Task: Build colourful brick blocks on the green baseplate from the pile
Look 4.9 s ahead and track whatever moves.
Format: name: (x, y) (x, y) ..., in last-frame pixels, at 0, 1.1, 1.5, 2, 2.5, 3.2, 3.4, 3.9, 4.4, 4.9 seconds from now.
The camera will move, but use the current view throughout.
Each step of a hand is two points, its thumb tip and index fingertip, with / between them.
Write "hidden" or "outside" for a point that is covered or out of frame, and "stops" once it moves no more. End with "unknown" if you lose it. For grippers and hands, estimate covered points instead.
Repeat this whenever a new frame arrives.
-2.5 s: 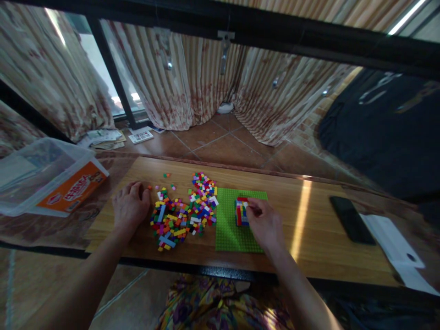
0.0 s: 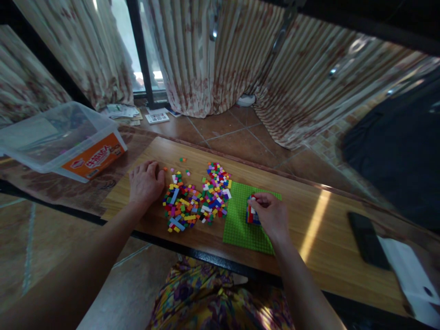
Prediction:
long light blue brick: (175, 195) (175, 195) (175, 195) (175, 195) (175, 195) (175, 195) (175, 195) (175, 200) (195, 185) (194, 189)
right hand: (249, 198)/(252, 199) (253, 202)/(253, 208) (252, 203)/(253, 207) (251, 202)/(251, 210) (253, 201)/(252, 212) (252, 199)/(251, 207) (202, 202)/(200, 200) (170, 207)/(173, 195) (197, 191)/(194, 192) (193, 192)/(191, 187)

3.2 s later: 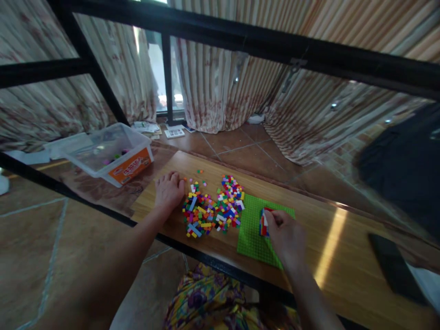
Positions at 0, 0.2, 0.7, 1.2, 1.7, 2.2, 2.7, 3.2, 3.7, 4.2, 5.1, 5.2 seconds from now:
long light blue brick: (193, 203) (193, 203) (194, 206) (212, 194) (210, 197) (212, 193) (214, 189) (226, 198) (222, 212) (226, 209) (229, 206) (230, 206)
right hand: (266, 210)/(265, 218) (220, 209)/(217, 208) (189, 213)/(191, 202) (213, 200)/(210, 201) (209, 200)/(207, 196) (218, 198)/(206, 193) (213, 192)/(212, 195) (221, 203)/(221, 197) (222, 207)/(219, 207) (224, 201)/(223, 203) stops

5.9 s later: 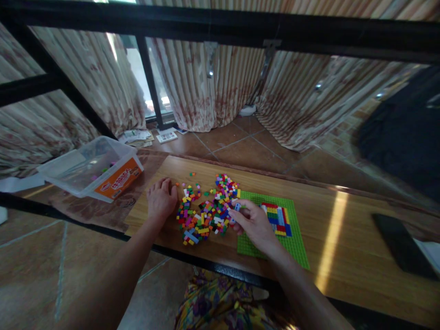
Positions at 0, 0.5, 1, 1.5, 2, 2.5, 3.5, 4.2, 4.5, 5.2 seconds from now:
long light blue brick: (237, 207) (299, 215) (283, 214) (272, 207) (272, 207) (270, 208) (272, 211) stops
right hand: (229, 211)/(230, 207) (297, 216)/(293, 207) (285, 216)/(284, 215) (278, 208)/(273, 207) (278, 202)/(274, 202) (271, 203)/(267, 204) (209, 251)/(200, 246) (198, 221)/(191, 221) (231, 201)/(225, 197) (230, 204)/(229, 206)

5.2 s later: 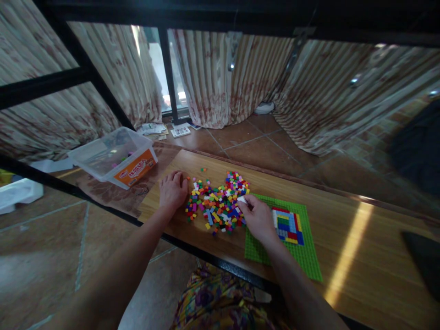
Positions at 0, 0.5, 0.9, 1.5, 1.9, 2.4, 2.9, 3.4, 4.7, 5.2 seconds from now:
small white brick: (241, 199) (240, 199) (241, 201) (241, 204) (242, 204) (237, 203) (235, 206) (236, 205) (236, 209) (287, 218)
right hand: (239, 202)/(238, 204) (237, 201)/(234, 202) (235, 205)/(237, 205) (233, 206)/(234, 203) (233, 205)/(231, 201) (235, 206)/(230, 204) (235, 206)/(231, 208) (235, 206)/(232, 208) (237, 210)/(233, 206) (292, 221)/(286, 219)

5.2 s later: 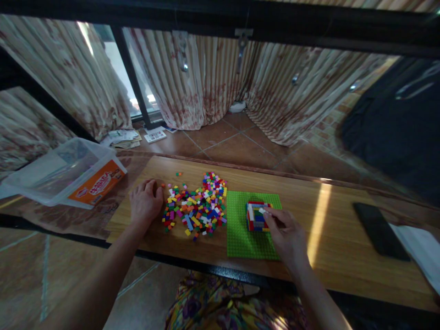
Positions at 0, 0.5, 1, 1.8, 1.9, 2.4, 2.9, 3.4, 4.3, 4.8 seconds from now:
small white brick: (262, 211) (255, 210) (254, 211) (269, 207) (275, 206) (276, 205) (271, 204) (267, 203) stops
left hand: (160, 189)/(157, 181) (160, 188)/(157, 182) (160, 188)/(158, 182) (160, 187)/(156, 181) (160, 187)/(156, 181) (160, 188)/(156, 181) (160, 188)/(157, 181) (161, 187)/(157, 181) (160, 187)/(156, 181) (168, 182)/(165, 175)
right hand: (266, 214)/(261, 212) (258, 212)/(257, 213) (256, 213)/(253, 213) (271, 209)/(269, 208) (278, 208)/(275, 207) (280, 206)/(277, 206) (275, 206)/(270, 203) (272, 203)/(265, 205) (268, 208)/(263, 210) (276, 201)/(266, 205)

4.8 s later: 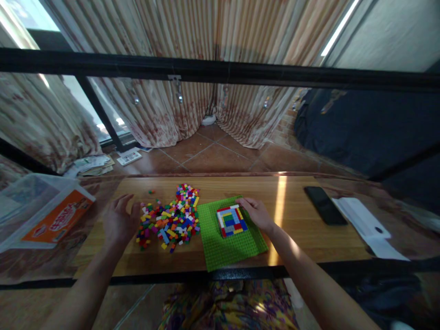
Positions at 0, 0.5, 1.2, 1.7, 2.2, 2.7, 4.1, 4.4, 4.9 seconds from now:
green baseplate with brick structure: (229, 231) (230, 231) (230, 230) (238, 223) stops
small white brick: (235, 206) (235, 207) (237, 207) (244, 202) (244, 202) (244, 202) (244, 202) hidden hidden
yellow brick: hidden hidden hidden hidden hidden (235, 206) (244, 206) hidden hidden
left hand: (140, 202)/(137, 196) (231, 204)/(234, 214) (233, 205)/(235, 213) (204, 201)/(203, 199) (196, 203)/(194, 205) (232, 210)/(233, 210) (246, 212)/(248, 215) stops
right hand: (241, 200)/(236, 206) (239, 203)/(235, 209) (241, 205)/(237, 211) (249, 200)/(245, 204) (254, 198)/(247, 202) (253, 198)/(247, 202) (248, 202)/(246, 204) (245, 203)/(245, 203) (244, 203)/(244, 204)

